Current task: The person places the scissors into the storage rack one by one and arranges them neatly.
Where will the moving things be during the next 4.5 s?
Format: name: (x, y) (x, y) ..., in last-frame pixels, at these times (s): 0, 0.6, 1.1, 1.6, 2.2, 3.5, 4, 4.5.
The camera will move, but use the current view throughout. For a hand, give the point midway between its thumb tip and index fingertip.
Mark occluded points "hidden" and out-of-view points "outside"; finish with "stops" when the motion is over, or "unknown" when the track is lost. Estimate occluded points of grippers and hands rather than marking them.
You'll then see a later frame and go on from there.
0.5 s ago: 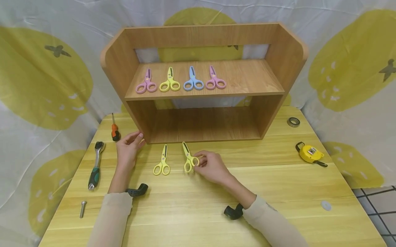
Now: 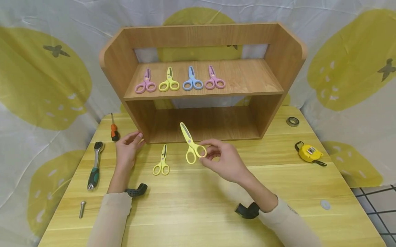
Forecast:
yellow scissors: (192, 145) (222, 102) (241, 78) (239, 76) (235, 78) stops
right hand: (196, 153) (227, 112) (244, 83) (240, 78) (236, 83) (193, 143) (173, 160) (164, 166)

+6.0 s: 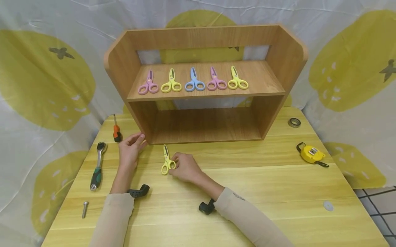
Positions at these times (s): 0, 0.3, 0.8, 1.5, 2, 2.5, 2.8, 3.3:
yellow scissors: (168, 161) (169, 163) (177, 151) (219, 109) (257, 80) (262, 77) (259, 79) (257, 81)
right hand: (165, 167) (167, 167) (179, 157) (223, 117) (260, 87) (264, 81) (262, 82) (260, 85)

